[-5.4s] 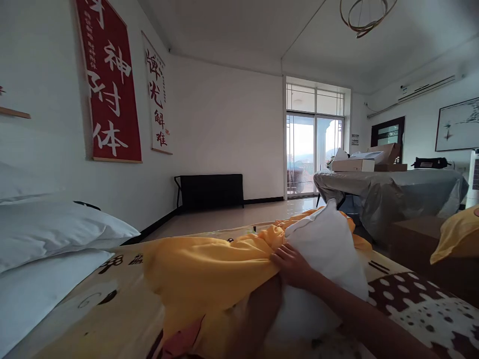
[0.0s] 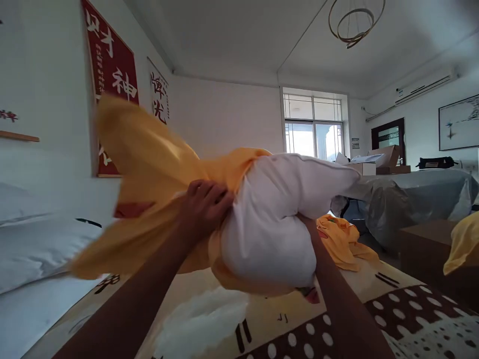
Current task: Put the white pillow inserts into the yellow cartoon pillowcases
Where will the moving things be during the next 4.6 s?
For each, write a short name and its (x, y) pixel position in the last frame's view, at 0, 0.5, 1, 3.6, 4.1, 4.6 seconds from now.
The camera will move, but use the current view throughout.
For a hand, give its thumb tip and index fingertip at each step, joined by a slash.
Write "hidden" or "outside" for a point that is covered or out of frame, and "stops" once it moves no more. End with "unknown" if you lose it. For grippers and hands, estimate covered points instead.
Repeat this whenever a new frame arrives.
white pillow insert: (278, 217) (222, 312) (267, 320) hidden hidden outside
yellow rabbit and carrot pillowcase: (161, 194) (248, 250) (252, 269) hidden hidden (243, 330)
left hand: (227, 196)/(229, 199) (197, 277)/(201, 277) (239, 345)/(249, 297) unknown

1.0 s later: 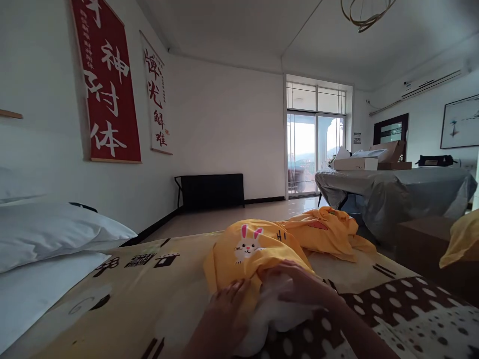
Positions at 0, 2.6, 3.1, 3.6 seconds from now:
white pillow insert: (273, 309) hidden hidden outside
yellow rabbit and carrot pillowcase: (253, 257) hidden hidden (242, 314)

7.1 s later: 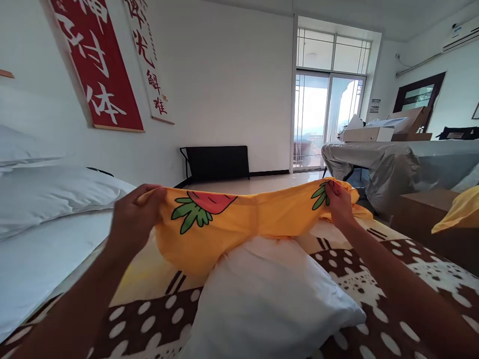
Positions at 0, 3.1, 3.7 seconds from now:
white pillow insert: (266, 299) (251, 245) (248, 245)
yellow rabbit and carrot pillowcase: (239, 219) (248, 206) (248, 206)
right hand: (328, 182)/(322, 183) (296, 206)/(293, 208) (258, 238)/(268, 247)

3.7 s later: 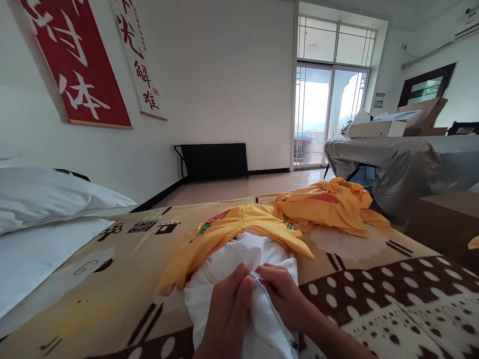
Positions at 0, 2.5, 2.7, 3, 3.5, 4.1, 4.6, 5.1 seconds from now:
white pillow insert: (241, 279) (238, 288) (241, 288) (248, 305) (265, 315) (267, 308) (270, 324) (257, 331)
yellow rabbit and carrot pillowcase: (236, 231) (236, 231) (236, 231) (236, 231) (236, 231) (236, 231) (236, 231) (241, 247)
right hand: (254, 281)/(269, 294) (239, 339)/(230, 347) (243, 325)/(248, 332) (251, 302)/(245, 315) (266, 306)/(265, 320) (244, 345)/(262, 347) (274, 276)/(275, 293) (252, 299)/(262, 313)

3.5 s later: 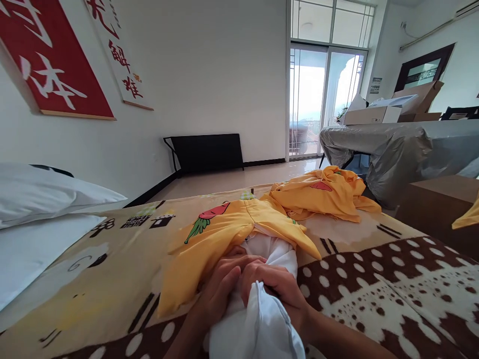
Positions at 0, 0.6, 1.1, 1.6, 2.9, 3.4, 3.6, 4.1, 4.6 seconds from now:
white pillow insert: (258, 299) (262, 292) (264, 306) (250, 311) (255, 311) (249, 291) (247, 282) (241, 265) (277, 257)
yellow rabbit and carrot pillowcase: (228, 234) (228, 234) (228, 234) (232, 237) (222, 241) (245, 252) (247, 244) (227, 218) (223, 228)
left hand: (235, 271)/(256, 256) (260, 275)/(255, 288) (253, 258)/(262, 269) (242, 248)/(237, 238) (245, 255)/(244, 256) (285, 293)/(294, 298) (270, 270)/(276, 269) (204, 236)/(204, 234) (232, 262)/(237, 261)
right hand: (254, 292)/(254, 305) (235, 328)/(253, 330) (264, 264)/(267, 279) (243, 286)/(254, 298) (243, 254)/(235, 266) unknown

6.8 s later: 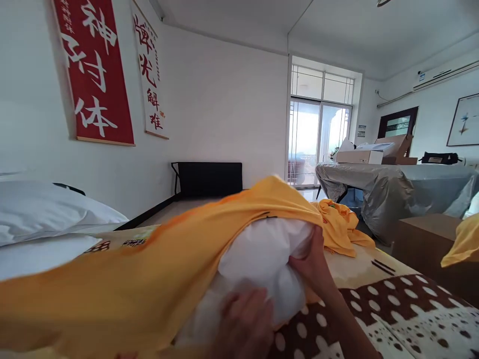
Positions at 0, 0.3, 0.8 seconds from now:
white pillow insert: (254, 269) (264, 266) (272, 270)
yellow rabbit and carrot pillowcase: (180, 259) (203, 267) (211, 277)
left hand: (256, 305)/(264, 285) (270, 288)/(277, 264) (264, 285)/(267, 273)
right hand: (286, 252)/(310, 221) (287, 253)/(303, 226) (313, 250)/(318, 236)

